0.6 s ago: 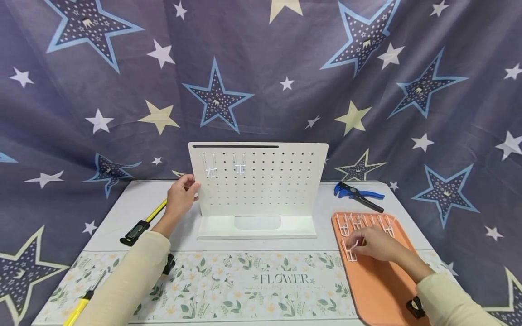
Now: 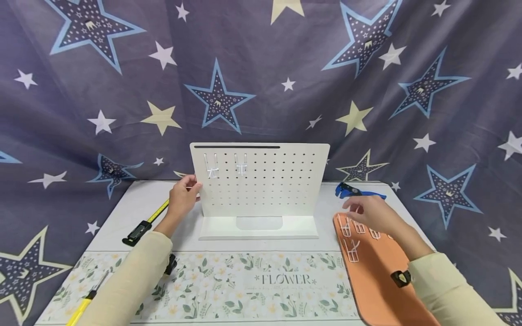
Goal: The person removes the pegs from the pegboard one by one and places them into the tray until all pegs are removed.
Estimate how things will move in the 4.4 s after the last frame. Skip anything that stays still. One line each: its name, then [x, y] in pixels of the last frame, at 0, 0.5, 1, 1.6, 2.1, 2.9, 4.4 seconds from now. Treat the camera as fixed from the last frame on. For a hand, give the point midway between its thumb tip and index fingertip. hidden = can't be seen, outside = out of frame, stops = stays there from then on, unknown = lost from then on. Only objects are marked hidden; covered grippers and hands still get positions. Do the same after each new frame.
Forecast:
white wire peg hook: [241, 165] [241, 165] [241, 165] [241, 165] [240, 165] [240, 166] [307, 177]
right hand: [338, 211] [301, 194] [265, 176] [241, 167] [238, 165] [238, 166] [303, 180]

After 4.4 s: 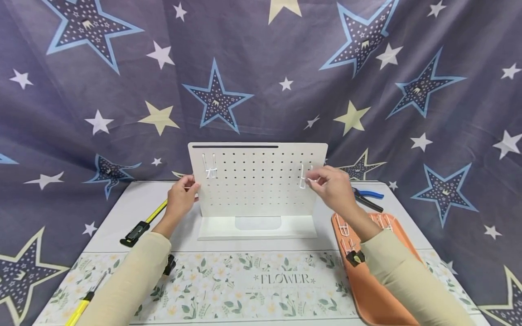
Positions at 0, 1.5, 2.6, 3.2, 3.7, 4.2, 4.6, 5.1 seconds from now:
white wire peg hook: [305, 177] [366, 234] [363, 247] stops
right hand: [301, 179] [360, 232] [357, 245] [357, 217] [328, 204] [283, 189] [247, 177] [213, 164]

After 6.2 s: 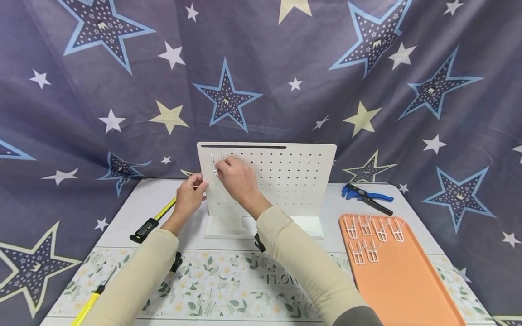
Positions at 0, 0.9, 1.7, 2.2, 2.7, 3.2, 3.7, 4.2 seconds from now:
white wire peg hook: [217, 167] [244, 170] [294, 177] [332, 194] [368, 214] [391, 239] [392, 257] [390, 258]
right hand: [214, 167] [239, 173] [291, 180] [327, 196] [363, 214] [386, 237] [386, 255] [384, 257]

